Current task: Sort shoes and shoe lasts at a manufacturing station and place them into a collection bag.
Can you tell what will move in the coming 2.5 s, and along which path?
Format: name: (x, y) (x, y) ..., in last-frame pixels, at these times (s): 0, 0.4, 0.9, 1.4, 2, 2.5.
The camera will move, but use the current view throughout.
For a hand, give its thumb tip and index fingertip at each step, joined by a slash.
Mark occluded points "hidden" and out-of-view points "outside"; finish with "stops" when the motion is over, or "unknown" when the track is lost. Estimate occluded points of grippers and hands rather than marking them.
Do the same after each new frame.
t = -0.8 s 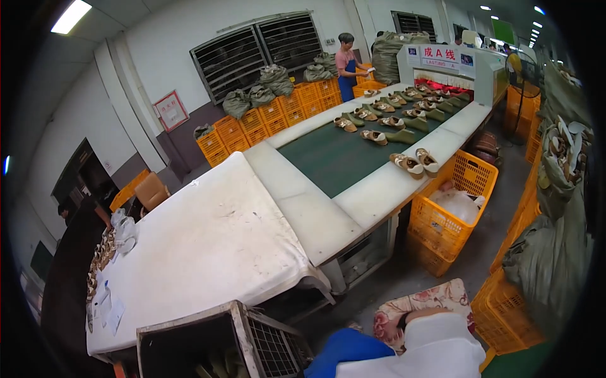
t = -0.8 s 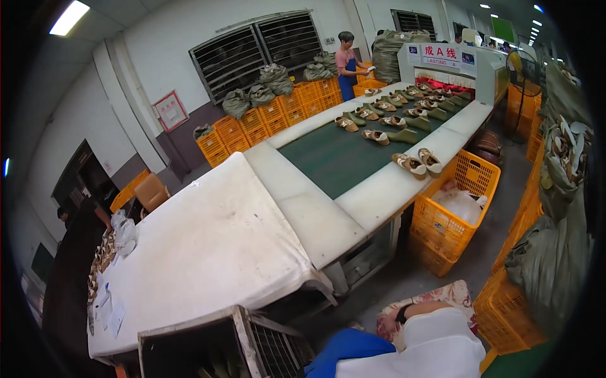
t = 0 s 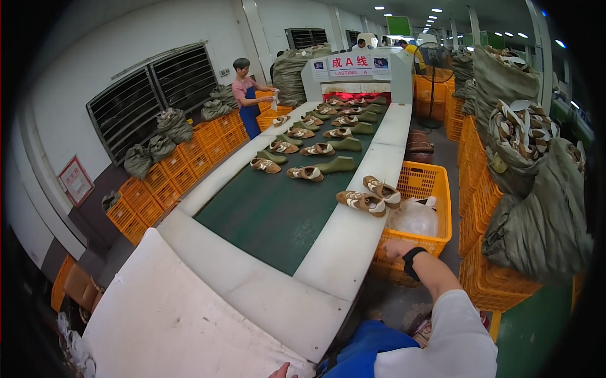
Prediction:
brown and white sneaker: (361, 202) (353, 205) (316, 230) (233, 237) (243, 236) (243, 236)
brown and white sneaker: (382, 191) (382, 191) (378, 191) (268, 149) (277, 188) (277, 188)
left hand: (296, 376)/(286, 363) (338, 273)/(328, 257) (328, 255)/(321, 255) (252, 253)/(249, 254) (299, 254)/(291, 247) (338, 275)/(332, 265)
right hand: (389, 255)/(383, 252) (371, 225)/(373, 224) (390, 212)/(389, 208) (284, 175)/(285, 173) (317, 210)/(314, 212) (397, 265)/(395, 267)

